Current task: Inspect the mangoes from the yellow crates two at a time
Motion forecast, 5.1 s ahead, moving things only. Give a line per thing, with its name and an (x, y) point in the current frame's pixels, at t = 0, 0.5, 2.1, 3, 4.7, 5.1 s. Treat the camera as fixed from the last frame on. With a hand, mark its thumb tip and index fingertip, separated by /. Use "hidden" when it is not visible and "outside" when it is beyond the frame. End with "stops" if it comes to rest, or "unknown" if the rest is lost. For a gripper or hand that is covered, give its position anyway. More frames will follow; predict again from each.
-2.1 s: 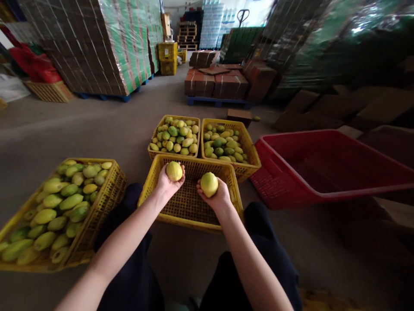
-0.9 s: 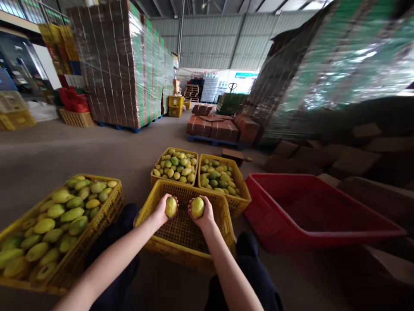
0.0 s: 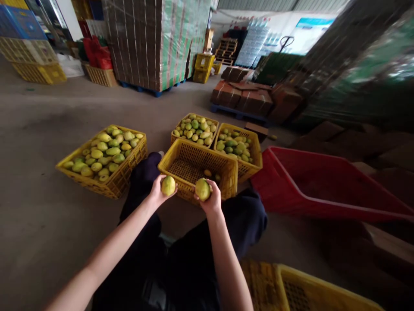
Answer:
yellow-green mango: (168, 186) (168, 193) (176, 199) (181, 183) (181, 174) (184, 174)
yellow-green mango: (202, 189) (197, 204) (214, 234) (209, 192) (203, 181) (201, 177)
left hand: (167, 176)/(169, 177) (167, 183)/(173, 182) (175, 192)/(180, 192) (178, 175)/(184, 175) (179, 167)/(185, 168) (183, 167)/(187, 166)
right hand: (205, 179)/(203, 182) (203, 191)/(196, 195) (221, 222)/(212, 225) (214, 181)/(209, 186) (208, 170)/(204, 177) (207, 166)/(201, 172)

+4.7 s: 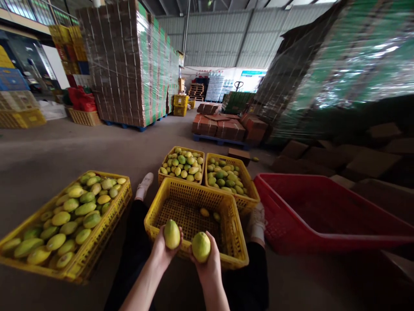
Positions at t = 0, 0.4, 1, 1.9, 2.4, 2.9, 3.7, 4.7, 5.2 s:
yellow-green mango: (171, 234) (176, 234) (173, 230) (169, 238) (168, 242) (165, 241) (168, 221) (169, 223) (165, 223)
yellow-green mango: (201, 246) (197, 241) (196, 237) (195, 249) (195, 254) (195, 253) (206, 230) hidden hidden
left hand: (168, 224)/(175, 222) (172, 224)/(178, 221) (173, 217)/(178, 211) (167, 227)/(173, 223) (167, 229)/(175, 228) (162, 229)/(170, 226) (170, 220)/(171, 219) (170, 220)/(172, 220) (174, 219)/(171, 222)
right hand: (205, 229)/(201, 238) (202, 223)/(196, 232) (198, 223)/(192, 221) (203, 236)/(194, 234) (202, 238)/(195, 246) (203, 237)/(194, 243) (207, 225)/(207, 224) (192, 191)/(197, 183) (211, 236)/(210, 237)

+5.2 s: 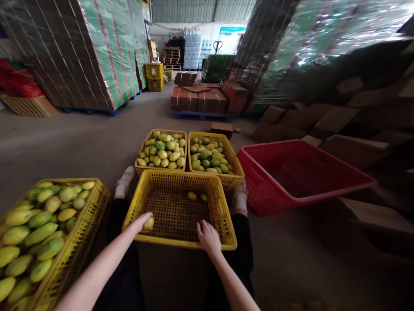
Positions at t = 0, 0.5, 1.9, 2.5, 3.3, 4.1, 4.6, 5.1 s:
yellow-green mango: (148, 223) (207, 138) hidden hidden hidden hidden hidden hidden
small yellow mango: (192, 195) (192, 195) (190, 202) (158, 213) (155, 221) (157, 221) (166, 218) (179, 213)
small green mango: (204, 197) (204, 197) (204, 197) (204, 197) (204, 197) (195, 207) (200, 214) (211, 228)
left hand: (158, 215)/(154, 220) (200, 147)/(199, 150) (189, 207)/(190, 201) (159, 201)/(166, 207) (158, 220)/(156, 217) (161, 222)/(160, 218) (195, 179)/(189, 179) (184, 200)/(180, 204)
right hand: (198, 224)/(198, 224) (199, 227)/(199, 229) (199, 232)/(199, 238) (200, 229)/(199, 234) (197, 217)/(199, 214) (196, 210)/(198, 206) unknown

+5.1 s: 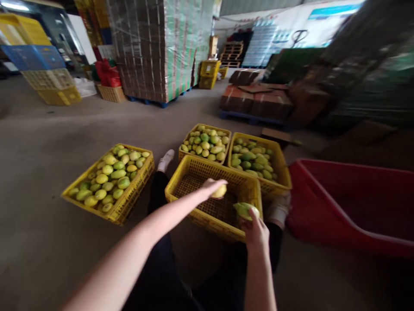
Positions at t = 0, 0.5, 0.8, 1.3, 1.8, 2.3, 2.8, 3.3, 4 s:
small yellow mango: (219, 190) (181, 209) (187, 209) (189, 210) (189, 215) (188, 216) (191, 220) (190, 219) (189, 211)
small green mango: (246, 211) (227, 221) (220, 223) (208, 222) (214, 229) (216, 231) (218, 233) (215, 231) (211, 227)
left hand: (226, 182)/(222, 184) (182, 195)/(188, 198) (188, 196)/(194, 198) (186, 199)/(192, 199) (186, 206)/(192, 205) (185, 209)/(191, 206) (189, 212)/(194, 210) (188, 211)/(192, 209) (186, 204)/(195, 203)
right hand: (246, 207)/(246, 210) (230, 212)/(228, 209) (224, 211)/(222, 209) (213, 210)/(212, 212) (217, 221)/(214, 219) (217, 224)/(218, 221) (219, 225)/(220, 222) (213, 223)/(215, 221) (213, 214)/(209, 215)

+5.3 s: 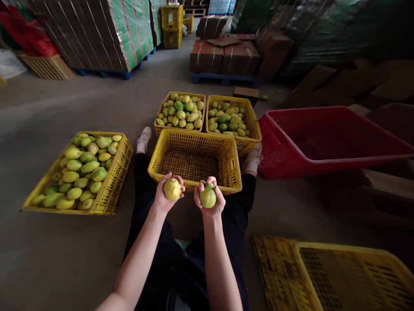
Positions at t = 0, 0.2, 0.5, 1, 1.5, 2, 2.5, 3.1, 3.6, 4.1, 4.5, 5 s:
small yellow mango: (172, 189) (175, 180) (176, 179) (175, 180) (168, 181) (165, 185) (166, 185) (167, 188) (167, 187) (167, 190) (175, 188) (170, 193)
small green mango: (208, 196) (202, 186) (199, 181) (197, 182) (200, 187) (199, 187) (191, 189) (190, 187) (193, 183) (197, 183) (191, 188) (185, 192)
left hand: (172, 175)/(177, 178) (170, 175)/(176, 170) (171, 175)/(179, 171) (171, 176)/(178, 172) (163, 173)/(173, 171) (159, 174)/(168, 172) (161, 177)/(169, 174) (161, 177)/(168, 176) (163, 177)/(168, 178) (166, 177)/(169, 180) (170, 174)/(177, 182) (167, 177)/(171, 188)
right hand: (213, 185)/(210, 184) (209, 180)/(205, 174) (204, 178)/(200, 174) (202, 178)/(200, 176) (207, 174)/(202, 175) (202, 175)/(198, 181) (194, 174)/(188, 182) (192, 174)/(188, 181) (192, 180)/(195, 179) (188, 189)/(195, 176) (182, 195)/(187, 183) (178, 198)/(180, 187)

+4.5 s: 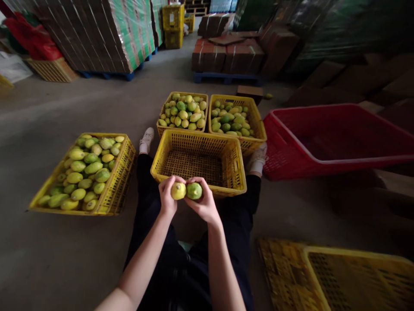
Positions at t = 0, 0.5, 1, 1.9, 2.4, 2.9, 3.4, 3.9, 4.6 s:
small yellow mango: (178, 191) (173, 195) (175, 192) (179, 189) (177, 187) (172, 187) (163, 174) (177, 170) (177, 170)
small green mango: (194, 191) (188, 195) (190, 193) (194, 191) (192, 191) (196, 190) (196, 200) (207, 148) hidden
left hand: (172, 177)/(180, 184) (170, 180)/(174, 190) (167, 174)/(177, 184) (175, 182)/(180, 182) (172, 181)/(178, 178) (171, 180)/(178, 172) (163, 167)/(165, 167) (177, 171)/(178, 166) (178, 170)/(179, 166)
right hand: (185, 197)/(190, 185) (181, 200)/(183, 190) (184, 199)/(184, 188) (197, 180)/(194, 186) (195, 180)/(192, 188) (199, 183)/(191, 179) (196, 193)/(194, 192) (206, 146)/(208, 144) (193, 121)/(193, 113)

